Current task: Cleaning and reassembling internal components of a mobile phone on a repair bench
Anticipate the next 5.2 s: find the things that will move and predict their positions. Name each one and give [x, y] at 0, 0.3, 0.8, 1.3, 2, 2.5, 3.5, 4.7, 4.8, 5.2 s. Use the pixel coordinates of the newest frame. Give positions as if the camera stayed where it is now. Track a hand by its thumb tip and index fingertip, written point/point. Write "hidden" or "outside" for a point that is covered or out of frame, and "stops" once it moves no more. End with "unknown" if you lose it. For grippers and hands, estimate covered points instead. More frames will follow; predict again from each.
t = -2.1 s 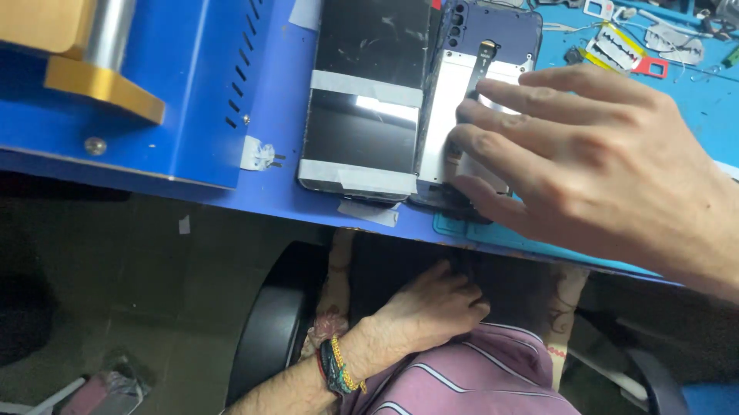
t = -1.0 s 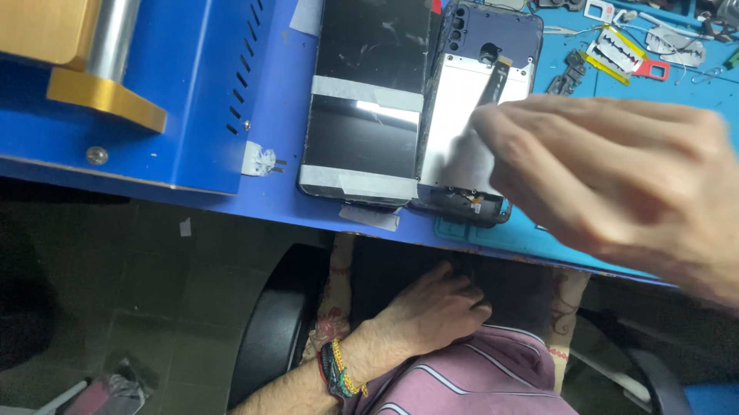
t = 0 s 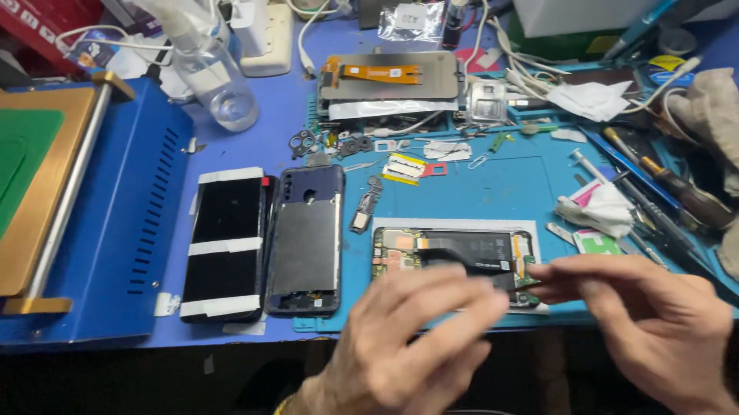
straight black flex ribbon cable: [543, 284] [542, 261] [484, 258] [484, 263] [466, 279] [469, 277] [468, 277] [467, 277] [467, 277] [473, 262]
left hand: [491, 349]/[501, 313] [523, 266]/[538, 254] [501, 279]/[498, 272] [498, 279]/[494, 275] [485, 281]/[485, 277] [467, 275]/[493, 274] [469, 276]/[493, 273] [470, 294]/[471, 300] [471, 297]/[466, 305] [471, 270]/[486, 272]
right hand: [585, 274]/[557, 265] [574, 269]/[554, 261] [611, 271]/[600, 256] [605, 282]/[589, 266] [562, 318]/[538, 301] [550, 319]/[523, 294] [547, 310]/[524, 293] [536, 321]/[524, 289] [533, 325]/[522, 288] [591, 345]/[556, 299]

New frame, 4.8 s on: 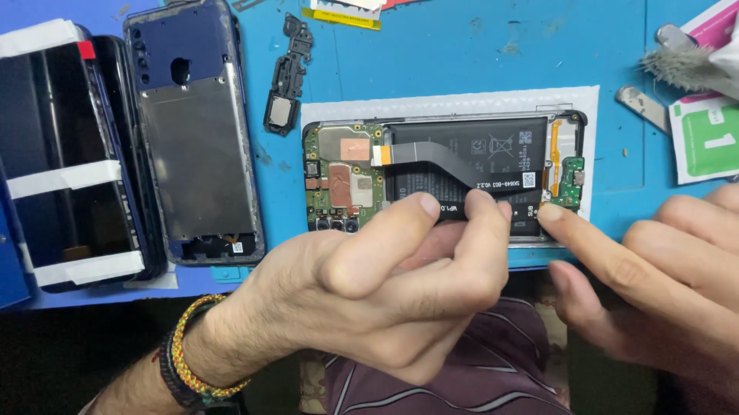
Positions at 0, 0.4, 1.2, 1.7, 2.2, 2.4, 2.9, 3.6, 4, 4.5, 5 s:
straight black flex ribbon cable: [460, 211] [467, 206] [463, 212] [463, 210] [467, 210] [468, 210] [470, 211] [471, 205] [470, 212] [470, 196] [478, 184]
left hand: [462, 261]/[454, 257] [466, 215]/[493, 208] [487, 225]/[509, 210] [488, 225]/[504, 210] [484, 233]/[495, 223] [483, 233]/[490, 220] [484, 245]/[489, 209] [469, 258]/[457, 251] [479, 286]/[477, 232] [211, 356]/[274, 313] [263, 258]/[279, 234]
right hand: [554, 260]/[548, 207] [630, 273]/[594, 210] [580, 256]/[555, 216] [577, 253]/[553, 211] [581, 246]/[556, 210] [580, 243]/[558, 209] [586, 230]/[557, 203] [587, 228]/[556, 204] [588, 255]/[555, 201] [594, 262]/[558, 192] [555, 229]/[543, 182]

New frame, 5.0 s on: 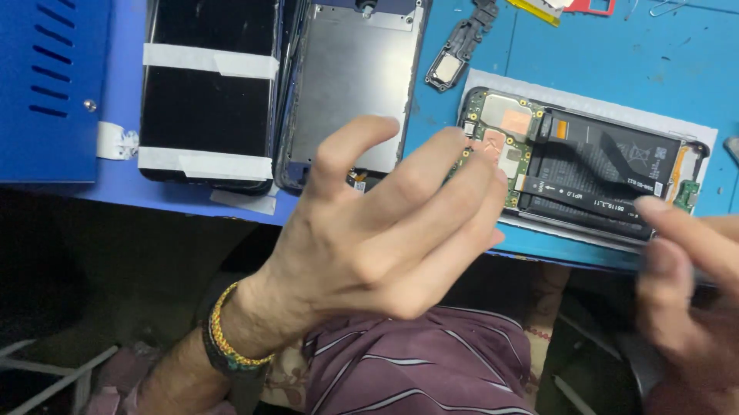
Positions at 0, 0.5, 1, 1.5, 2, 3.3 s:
straight black flex ribbon cable: [583, 195] [587, 208] [585, 210] [587, 207] [584, 196] [583, 196]
left hand: [491, 192]/[488, 177] [510, 189]/[496, 180] [517, 194]/[497, 165] [490, 174]/[498, 173] [505, 185]/[512, 176] [527, 213]/[514, 174]
right hand: [664, 244]/[649, 204] [584, 240]/[572, 211] [587, 246]/[571, 220] [589, 246]/[571, 223] [587, 247]/[573, 218] [589, 245]/[571, 217]

